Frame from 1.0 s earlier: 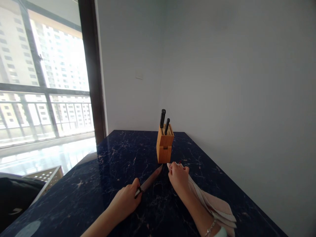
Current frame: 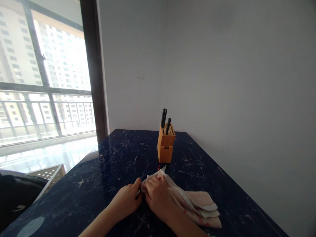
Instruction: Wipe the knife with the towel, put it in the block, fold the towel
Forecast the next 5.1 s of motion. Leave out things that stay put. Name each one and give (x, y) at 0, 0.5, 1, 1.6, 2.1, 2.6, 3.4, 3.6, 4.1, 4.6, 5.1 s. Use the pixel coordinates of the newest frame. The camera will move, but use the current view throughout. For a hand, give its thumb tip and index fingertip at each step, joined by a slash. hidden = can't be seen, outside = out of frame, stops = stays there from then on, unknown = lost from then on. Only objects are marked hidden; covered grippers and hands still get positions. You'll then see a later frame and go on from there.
kitchen knife with black and silver handle: (141, 188) (146, 187) (148, 186) (141, 189) (142, 186) (136, 161) (147, 184) (143, 187) (146, 186) (143, 185) (143, 187)
pink towel with red pattern: (187, 200) (192, 201) (209, 205) (188, 202) (190, 203) (196, 205) (195, 205) (190, 205) stops
left hand: (139, 194)/(141, 190) (140, 194)/(141, 191) (141, 194)/(142, 191) (140, 194)/(141, 191) (139, 190)/(139, 187) (132, 169)/(131, 175) (144, 190)/(142, 193) (144, 192)/(143, 192) (143, 194)/(144, 191) stops
right hand: (147, 190)/(144, 192) (155, 181)/(153, 182) (171, 171)/(168, 173) (148, 190)/(146, 191) (152, 188)/(150, 189) (157, 184)/(155, 184) (156, 182)/(152, 183) (151, 184)/(147, 187) (154, 181)/(148, 183) (150, 188)/(147, 190) (151, 186)/(148, 187)

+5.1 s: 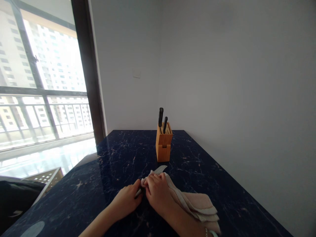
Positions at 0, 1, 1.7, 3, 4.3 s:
kitchen knife with black and silver handle: (141, 186) (147, 183) (139, 189) (147, 183) (133, 165)
pink towel with red pattern: (187, 201) hidden (185, 198) hidden (198, 198)
left hand: (141, 193)/(143, 189) (141, 195)/(142, 192) (141, 192)/(141, 190) (142, 193)/(143, 189) (134, 170)/(139, 170)

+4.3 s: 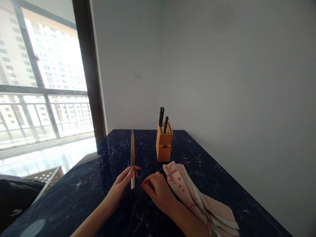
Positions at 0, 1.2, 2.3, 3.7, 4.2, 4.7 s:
kitchen knife with black and silver handle: (133, 165) (129, 179) (130, 185) (133, 183) (131, 184) (132, 181)
pink towel with red pattern: (198, 199) (205, 201) (187, 196) (196, 198) (189, 197) (197, 199)
left hand: (134, 170)/(139, 170) (136, 174)/(133, 190) (141, 178)/(138, 194) stops
right hand: (144, 184)/(145, 184) (168, 172)/(163, 169) (150, 178)/(147, 179) (162, 173)/(159, 173) (151, 181)/(150, 181) (165, 175)/(161, 174)

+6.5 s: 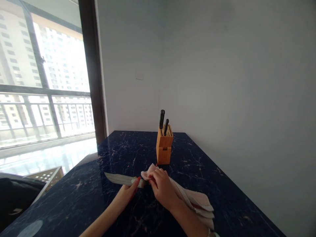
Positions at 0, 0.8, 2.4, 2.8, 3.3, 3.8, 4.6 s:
kitchen knife with black and silver handle: (132, 181) hidden (133, 178) (173, 160) (195, 121) (173, 123) (173, 131)
pink towel with red pattern: (187, 199) (191, 198) (175, 192) stops

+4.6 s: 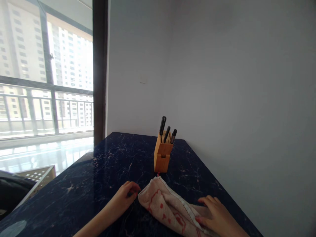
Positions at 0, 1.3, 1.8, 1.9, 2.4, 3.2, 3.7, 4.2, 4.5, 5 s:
pink towel with red pattern: (173, 208) (161, 193) (161, 198) (161, 198) (160, 197) (161, 197) (162, 194) (158, 195) (158, 195) (160, 201)
left hand: (136, 194)/(140, 192) (136, 185)/(143, 174) (125, 204)/(138, 196) (123, 206)/(137, 197) (128, 184)/(129, 187) (140, 184)/(142, 179) (141, 176)/(145, 172) (140, 174)/(141, 172) (139, 169)/(141, 169) (132, 187)/(135, 188)
right hand: (200, 216)/(197, 204) (183, 207)/(177, 203) (186, 201)/(178, 202) (186, 200)/(178, 200) (175, 210)/(173, 211) (174, 206)/(169, 206) (174, 207)/(169, 207) (185, 196)/(180, 184) (186, 189)/(180, 187) (188, 198)/(182, 196)

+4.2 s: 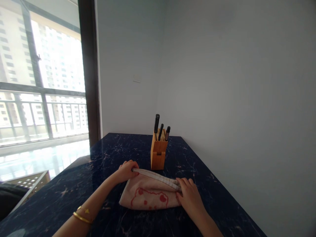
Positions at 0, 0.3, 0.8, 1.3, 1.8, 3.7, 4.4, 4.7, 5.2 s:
pink towel with red pattern: (152, 192) (151, 191) (152, 196) (154, 197) (156, 198) (134, 202) (137, 198) (159, 186) (170, 181)
left hand: (136, 173)/(138, 171) (134, 168)/(136, 168) (127, 185)/(131, 187) (121, 200)/(128, 198) (122, 211)/(129, 204) (110, 188)/(111, 191) (118, 180)/(117, 187) (137, 168)/(135, 169) (159, 157)/(154, 157)
right hand: (181, 191)/(175, 180) (181, 184)/(176, 183) (183, 193)/(177, 191) (185, 197)/(179, 196) (192, 207)/(183, 200) (124, 187)/(119, 178) (150, 195)/(154, 183) (171, 183)/(173, 172) (180, 178)/(182, 174)

